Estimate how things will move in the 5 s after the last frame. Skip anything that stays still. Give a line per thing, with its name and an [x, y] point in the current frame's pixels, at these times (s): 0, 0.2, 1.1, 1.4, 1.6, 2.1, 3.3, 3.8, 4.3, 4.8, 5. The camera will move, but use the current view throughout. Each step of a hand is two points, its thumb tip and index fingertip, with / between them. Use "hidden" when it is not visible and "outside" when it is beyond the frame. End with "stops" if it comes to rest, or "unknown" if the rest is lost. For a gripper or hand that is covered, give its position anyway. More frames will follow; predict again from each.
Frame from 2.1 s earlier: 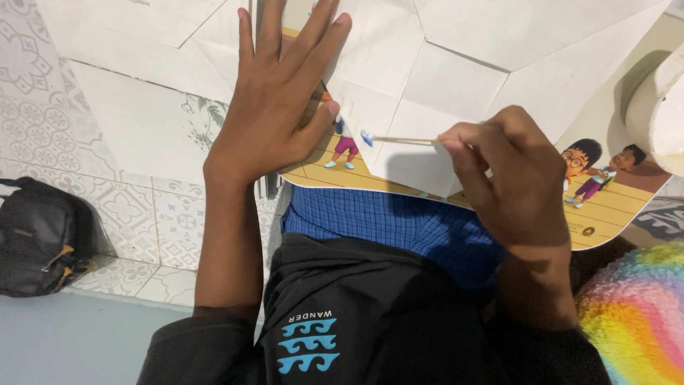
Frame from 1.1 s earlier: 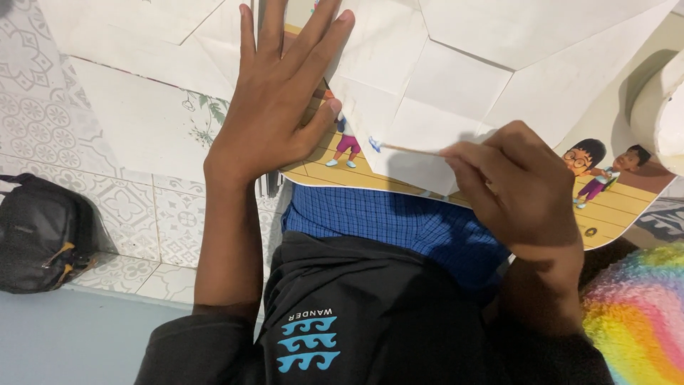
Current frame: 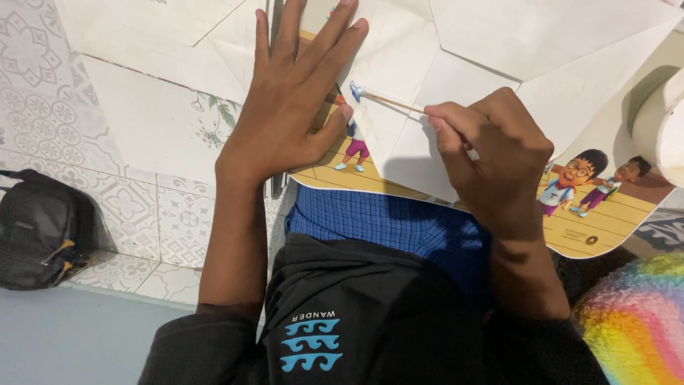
wooden glue stick with blue tip: [410, 108] [412, 116] [441, 150] [428, 138] [435, 158] [434, 162] [431, 168] [548, 142] outside outside outside
left hand: [344, 107]/[361, 26] [344, 107]/[361, 26] [342, 103]/[362, 25] [343, 106]/[363, 23] [344, 105]/[363, 22] [344, 104]/[363, 23] [341, 111]/[360, 24] [347, 111]/[363, 25] [360, 111]/[376, 28] [362, 120]/[376, 38] [363, 127]/[377, 40]
right hand: [437, 114]/[434, 106] [440, 122]/[435, 117] [464, 149]/[463, 147] [453, 140]/[453, 141] [454, 160]/[458, 162] [456, 164]/[449, 163] [449, 172]/[444, 168] [644, 184]/[635, 170] outside outside outside

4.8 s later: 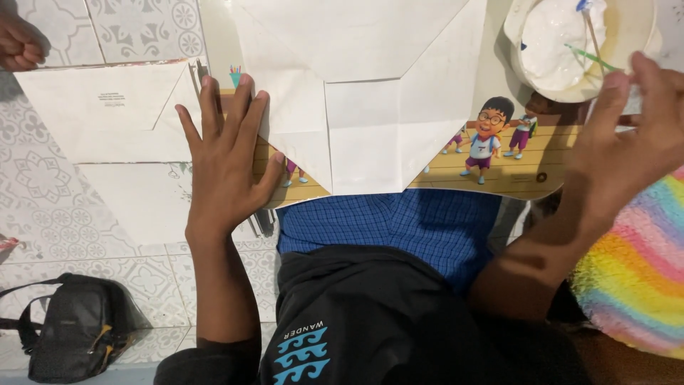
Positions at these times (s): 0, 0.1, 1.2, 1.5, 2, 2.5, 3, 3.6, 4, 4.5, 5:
wooden glue stick with blue tip: [596, 48] [597, 67] stops
white floral paper bag: [362, 71] [362, 71] [362, 71] [373, 58] [369, 61] [368, 53] [360, 49] [360, 40] [358, 39] [364, 41] [364, 41]
left hand: [281, 155]/[265, 92] [286, 159]/[266, 93] [308, 174]/[283, 104] [307, 172]/[299, 121] [304, 168]/[298, 121] [311, 178]/[297, 126] [293, 123]/[285, 124] [291, 113]/[277, 96] [296, 121]/[285, 82] [320, 149]/[303, 88] [326, 143]/[302, 81]
right hand: [632, 77]/[642, 62] [654, 100]/[664, 91] [419, 219]/[401, 193] [418, 230]/[394, 185] [413, 237]/[390, 189] [380, 161]/[378, 139] [379, 129]/[372, 121] [314, 135]/[314, 77] [315, 126]/[312, 66] [325, 126]/[318, 65] [351, 112]/[366, 55]

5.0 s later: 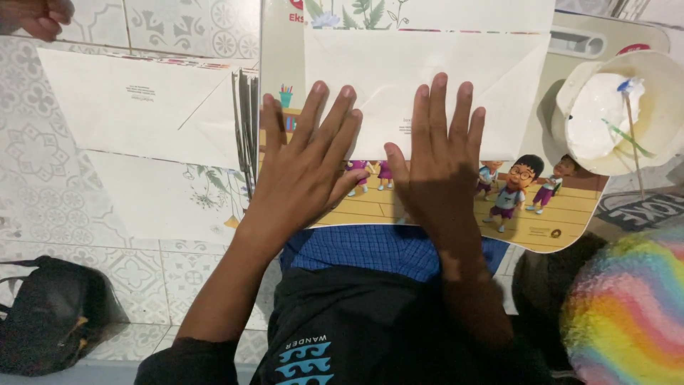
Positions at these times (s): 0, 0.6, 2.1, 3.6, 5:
white floral paper bag: [423, 79] [423, 79] [423, 79] [406, 83] [411, 86]
left hand: [371, 173]/[355, 109] [392, 144]/[392, 86] [380, 161]/[372, 98] [397, 160]/[403, 104] [431, 169]/[452, 110]
right hand: [393, 143]/[422, 94] [396, 142]/[438, 94] [389, 150]/[406, 98] [384, 161]/[404, 107] [440, 193]/[472, 156]

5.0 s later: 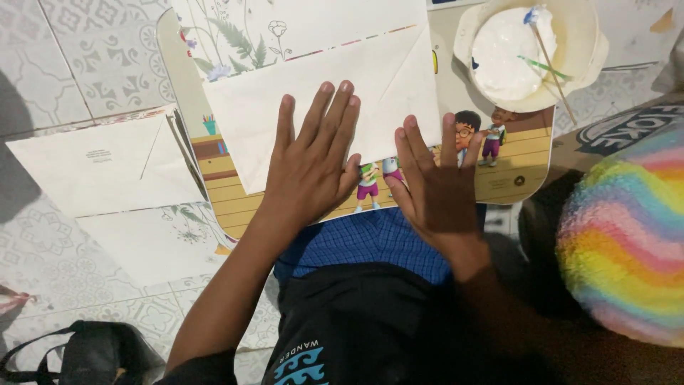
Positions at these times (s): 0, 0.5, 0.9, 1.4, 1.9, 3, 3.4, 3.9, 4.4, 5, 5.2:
left hand: [356, 155]/[353, 96] [356, 157]/[375, 98] [373, 147]/[374, 97] [375, 152]/[380, 105] [368, 155]/[362, 100] [366, 152]/[350, 93] [364, 154]/[355, 97] [369, 161]/[371, 106] [354, 153]/[345, 93] [350, 154]/[363, 93] [368, 151]/[365, 93]
right hand: [386, 174]/[398, 131] [388, 180]/[405, 134] [403, 188]/[423, 144] [397, 185]/[425, 145] [382, 194]/[409, 145] [385, 184]/[409, 144] [363, 168]/[384, 120] [369, 166]/[385, 121] [368, 163]/[385, 125] [387, 183]/[405, 138] [401, 187]/[422, 146]

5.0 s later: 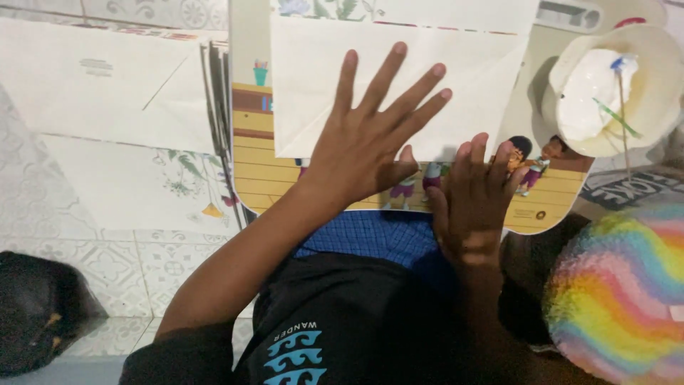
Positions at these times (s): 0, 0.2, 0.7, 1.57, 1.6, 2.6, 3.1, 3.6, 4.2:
left hand: [406, 148]/[448, 89] [434, 151]/[450, 90] [428, 145]/[449, 99] [400, 136]/[406, 72] [397, 136]/[404, 72] [358, 149]/[361, 93] [336, 166]/[329, 106] [294, 199]/[287, 142] [377, 179]/[384, 119]
right hand: [429, 186]/[465, 147] [437, 192]/[475, 158] [433, 180]/[470, 141] [413, 170]/[446, 127] [413, 171]/[447, 127] [378, 150]/[411, 104] [382, 155]/[411, 107] [379, 158]/[410, 108] [392, 165]/[421, 116]

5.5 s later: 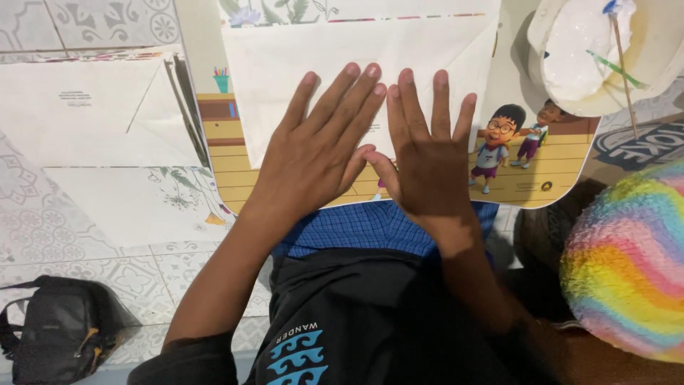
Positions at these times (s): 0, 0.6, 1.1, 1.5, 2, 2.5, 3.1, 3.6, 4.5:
left hand: [376, 143]/[380, 83] [398, 144]/[421, 88] [403, 145]/[415, 87] [400, 145]/[413, 85] [400, 145]/[415, 88] [402, 145]/[415, 86] [398, 143]/[416, 90] [358, 142]/[357, 78] [307, 173]/[293, 115]
right hand: [363, 148]/[395, 88] [399, 165]/[423, 108] [431, 179]/[466, 136] [398, 174]/[429, 114] [415, 184]/[442, 138] [423, 191]/[455, 151] [394, 165]/[423, 113] [377, 161]/[410, 104] [350, 153]/[376, 88]

